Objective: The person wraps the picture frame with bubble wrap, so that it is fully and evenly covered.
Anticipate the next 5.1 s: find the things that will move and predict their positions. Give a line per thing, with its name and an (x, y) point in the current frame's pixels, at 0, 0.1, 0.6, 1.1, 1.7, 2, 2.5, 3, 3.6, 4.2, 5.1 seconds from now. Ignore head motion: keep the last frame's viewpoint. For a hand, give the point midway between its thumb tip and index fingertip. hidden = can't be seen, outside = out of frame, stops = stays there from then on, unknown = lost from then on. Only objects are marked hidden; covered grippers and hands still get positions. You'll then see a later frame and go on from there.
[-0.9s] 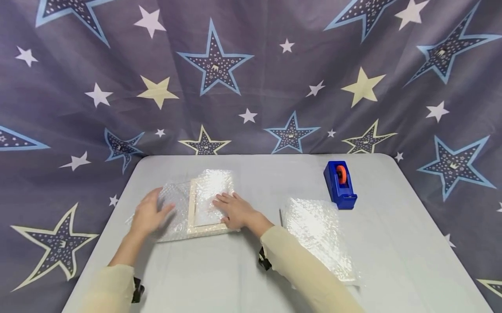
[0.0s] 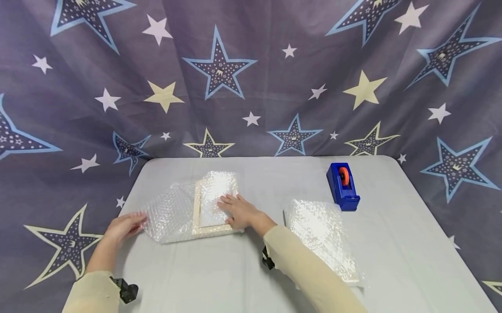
clear bubble wrap sheet: (193, 209) (193, 209) (205, 205) (215, 205) stops
left hand: (144, 215) (144, 214) (172, 188) (205, 191) (211, 191) (211, 194) (199, 201) (197, 214) (200, 201) (201, 201) (215, 212)

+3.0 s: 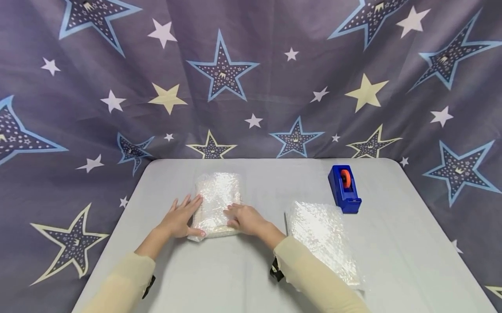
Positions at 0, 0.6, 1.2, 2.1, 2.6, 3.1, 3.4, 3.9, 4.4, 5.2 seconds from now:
left hand: (199, 215) (201, 202) (203, 202) (217, 213) stops
right hand: (222, 216) (222, 217) (223, 217) (224, 214) (270, 196) (351, 189) (352, 193) (347, 194) (344, 189) (345, 188)

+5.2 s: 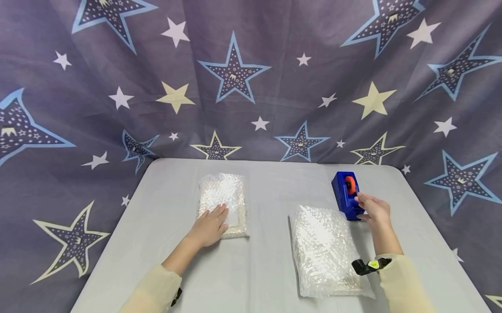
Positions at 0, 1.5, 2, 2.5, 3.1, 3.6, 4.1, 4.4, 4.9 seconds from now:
right hand: (350, 194) (359, 212) (355, 217) (356, 218) (352, 212) (356, 217) stops

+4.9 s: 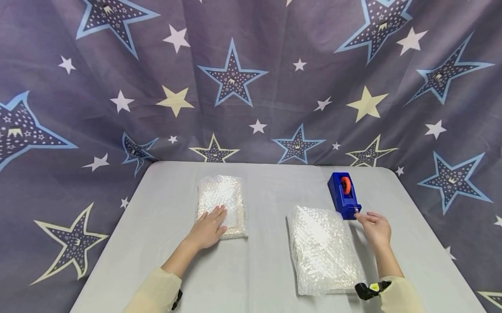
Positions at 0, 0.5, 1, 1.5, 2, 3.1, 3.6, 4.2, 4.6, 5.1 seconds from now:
strip of clear tape: (356, 212) (356, 213) (356, 213) (357, 216) (358, 219) (284, 204) (262, 206) (234, 195) (226, 197) (224, 198)

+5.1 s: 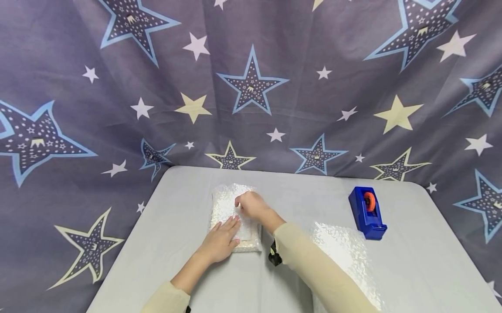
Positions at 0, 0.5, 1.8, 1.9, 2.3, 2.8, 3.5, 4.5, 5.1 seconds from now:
right hand: (236, 206) (239, 207) (252, 202) (252, 200) (243, 216) (242, 217) (237, 220) (241, 214) (241, 214)

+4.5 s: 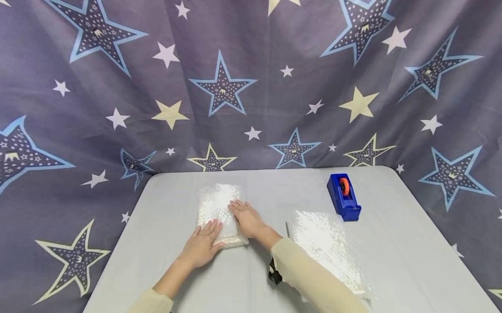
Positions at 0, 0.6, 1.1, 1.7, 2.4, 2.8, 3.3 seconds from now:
left hand: (218, 232) (217, 232) (218, 232) (218, 232) (206, 216) (191, 217) (194, 215)
right hand: (226, 212) (227, 212) (227, 215) (231, 208) (241, 200) (239, 211) (239, 212)

